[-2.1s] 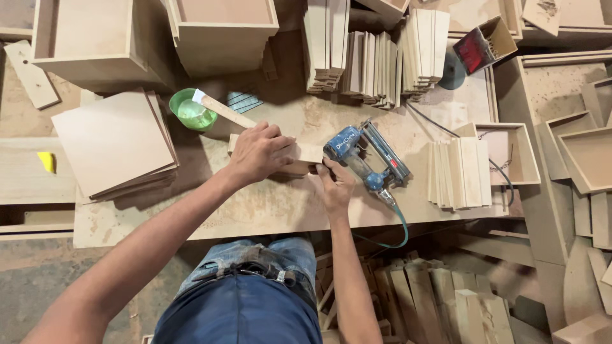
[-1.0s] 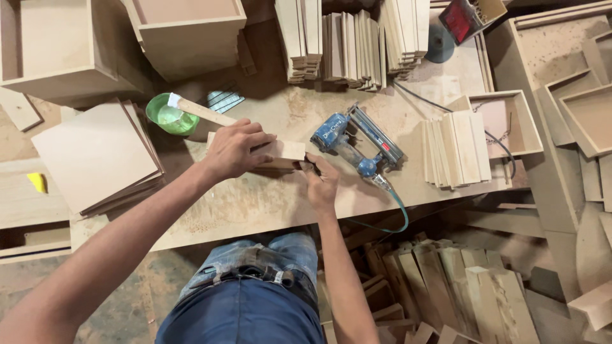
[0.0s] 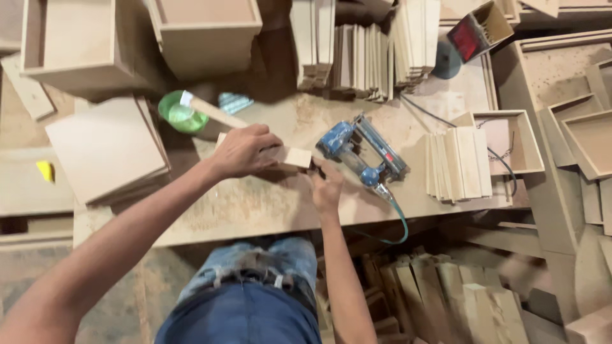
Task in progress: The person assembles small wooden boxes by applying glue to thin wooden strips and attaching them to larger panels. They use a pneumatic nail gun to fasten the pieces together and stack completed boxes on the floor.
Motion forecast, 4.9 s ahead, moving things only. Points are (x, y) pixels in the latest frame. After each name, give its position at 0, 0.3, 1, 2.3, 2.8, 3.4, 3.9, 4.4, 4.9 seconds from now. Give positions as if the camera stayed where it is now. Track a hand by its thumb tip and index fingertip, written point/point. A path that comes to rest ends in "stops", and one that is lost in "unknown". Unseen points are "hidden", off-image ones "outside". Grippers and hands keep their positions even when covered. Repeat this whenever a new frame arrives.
wide wooden strip: (266, 152) (262, 114) (259, 154) (265, 153) (269, 152) (253, 156) stops
thin square wooden panel: (285, 169) (266, 170) (283, 169) (286, 170) (285, 169) (254, 169) stops
thin wooden slat: hidden hidden hidden hidden hidden hidden hidden (388, 74) (389, 95)
left hand: (273, 162)/(277, 144) (258, 101)/(281, 117) (270, 164)/(270, 142) (277, 169)/(278, 149) (282, 167)/(278, 145) outside outside (267, 222)/(268, 230) (289, 196)/(290, 202)
right hand: (308, 166)/(307, 159) (306, 168)/(305, 161) (307, 168)/(308, 160) (313, 169)/(315, 159) (316, 175)/(317, 156) (331, 185)/(328, 174) (350, 152)/(355, 154) (389, 95)/(391, 97) (393, 129)/(386, 133)

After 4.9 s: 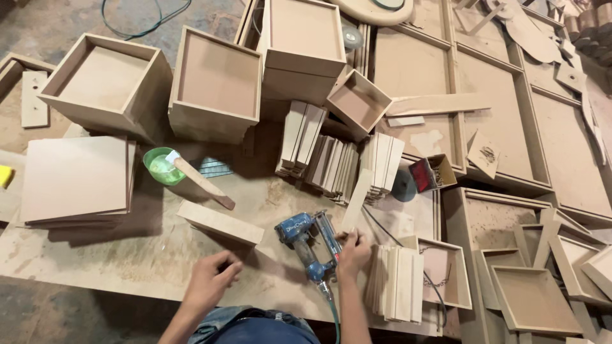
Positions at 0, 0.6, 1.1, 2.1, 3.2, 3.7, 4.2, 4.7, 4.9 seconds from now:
thin wooden slat: (357, 201) (317, 195) (350, 155) stops
grooved pinkish wooden strip: hidden hidden hidden (374, 172) (179, 226) (196, 258) (167, 248) (114, 243) (113, 230)
grooved pale wooden strip: hidden hidden hidden (380, 174) (296, 176) (203, 230) (162, 271) (221, 287) (231, 291)
left hand: (241, 266)/(239, 271) (317, 207)/(314, 201) (278, 244)/(280, 242) (287, 232)/(291, 212) (205, 246)/(190, 219) (207, 282)/(208, 252) (164, 257)/(173, 239) (95, 220)/(150, 219) (95, 207)/(142, 211)
right hand: (354, 230)/(348, 232) (327, 242)/(331, 237) (369, 203)/(370, 199) (368, 195)/(368, 204) (319, 199)/(328, 186) (226, 238)/(228, 219) (193, 247)/(186, 234) (218, 307)/(221, 277) (240, 316)/(250, 282)

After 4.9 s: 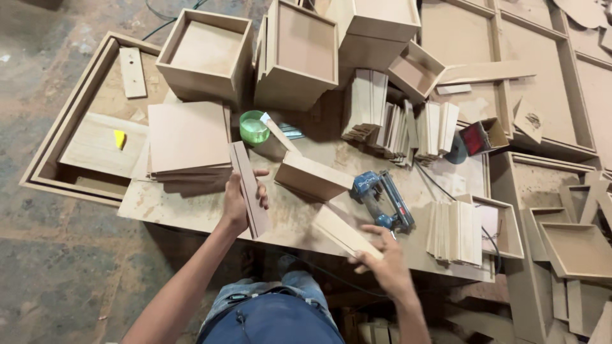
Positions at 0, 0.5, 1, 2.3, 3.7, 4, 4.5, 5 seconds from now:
grooved pinkish wooden strip: (250, 189) (262, 192) (267, 204) (268, 166) (273, 169) (276, 168) stops
grooved pale wooden strip: (347, 236) (356, 235) (362, 232) (360, 209) (361, 210) (359, 208) (361, 208) (356, 204)
left hand: (239, 169)/(266, 174) (269, 199)/(263, 181) (270, 213)/(272, 190) (271, 179)/(277, 163) (274, 181)/(281, 164) stops
right hand: (361, 253)/(361, 229) (361, 229)/(366, 211) (348, 233)/(357, 220) (354, 203)/(347, 203) (358, 205)/(340, 201) (358, 204)/(340, 202) (357, 204)/(341, 202) (355, 198)/(343, 199)

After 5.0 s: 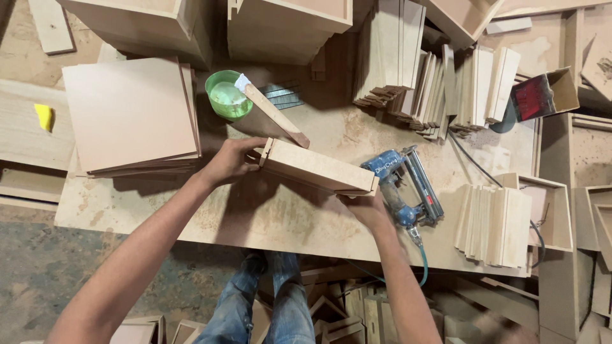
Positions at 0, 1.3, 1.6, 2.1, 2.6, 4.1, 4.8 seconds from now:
wide wooden strip: (321, 165) (324, 170) (325, 172) (327, 175) (326, 177) (332, 182) (332, 181)
grooved pale wooden strip: (368, 188) (376, 188) (378, 190) (382, 194) (382, 198) (395, 202) (394, 201)
left hand: (260, 168)/(274, 141) (261, 170)/(274, 142) (261, 170)/(274, 142) (256, 170)/(280, 138) (256, 171)/(275, 145) (249, 177)/(269, 143) (250, 142)/(268, 145)
right hand: (368, 181)/(352, 180) (357, 185)/(356, 178) (366, 183)/(355, 178) (354, 195)/(351, 181) (348, 198)/(348, 178) (360, 200)/(363, 173) (381, 168)/(358, 161)

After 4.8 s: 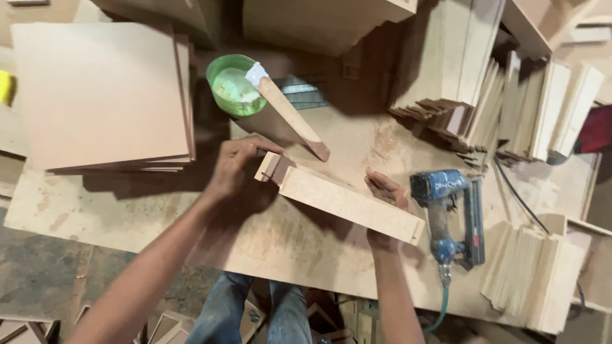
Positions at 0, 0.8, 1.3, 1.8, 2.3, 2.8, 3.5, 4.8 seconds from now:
wide wooden strip: (351, 204) (353, 206) (359, 212) (332, 199) (337, 200) (337, 197) (331, 196) (335, 205)
grooved pinkish wooden strip: (268, 167) (272, 175) (278, 183) (262, 175) (264, 175) (267, 173) (261, 171) (268, 183)
grooved pale wooden strip: (418, 231) (422, 231) (435, 240) (407, 228) (410, 227) (409, 225) (401, 223) (405, 228)
left hand: (257, 147)/(277, 152) (264, 152)/(285, 169) (272, 159)/(312, 169) (280, 151)/(310, 150) (255, 155)/(295, 153) (275, 190)/(292, 156) (270, 184)/(290, 165) (249, 165)/(306, 174)
right hand: (408, 191)/(380, 177) (399, 184)/(355, 177) (393, 181)/(358, 164) (411, 184)/(366, 162) (441, 219)/(388, 176) (393, 237)/(402, 200) (387, 238)/(397, 195) (417, 190)/(350, 164)

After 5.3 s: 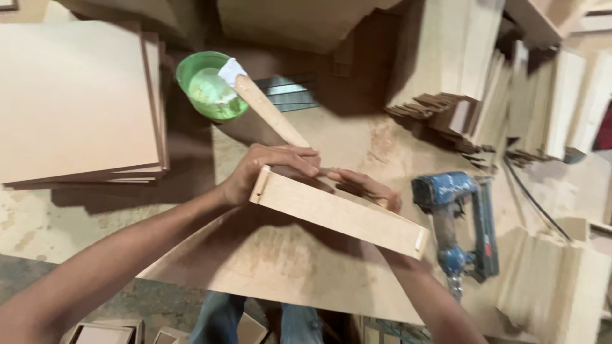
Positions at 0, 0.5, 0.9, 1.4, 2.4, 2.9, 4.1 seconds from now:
wide wooden strip: (339, 213) (338, 214) (334, 202) (302, 160) (301, 190) (307, 175) (308, 184)
thin square wooden panel: (347, 196) (346, 197) (325, 198) (303, 200) (280, 203) (282, 191) (279, 202)
grooved pinkish wooden strip: (259, 184) (256, 184) (255, 175) (235, 168) hidden hidden hidden
grooved pale wooden strip: (422, 243) (419, 243) (412, 233) (374, 206) (324, 266) (332, 252) (331, 262)
left hand: (253, 163)/(310, 175) (243, 153)/(306, 157) (242, 167)/(271, 141) (249, 191)/(255, 185) (291, 279)/(281, 260) (314, 273)/(316, 265) (314, 269)/(312, 261)
right hand: (404, 191)/(339, 173) (399, 184)/(340, 165) (393, 201)/(387, 176) (366, 250)/(381, 214) (326, 223)/(325, 207) (347, 245)/(344, 226) (397, 212)/(403, 193)

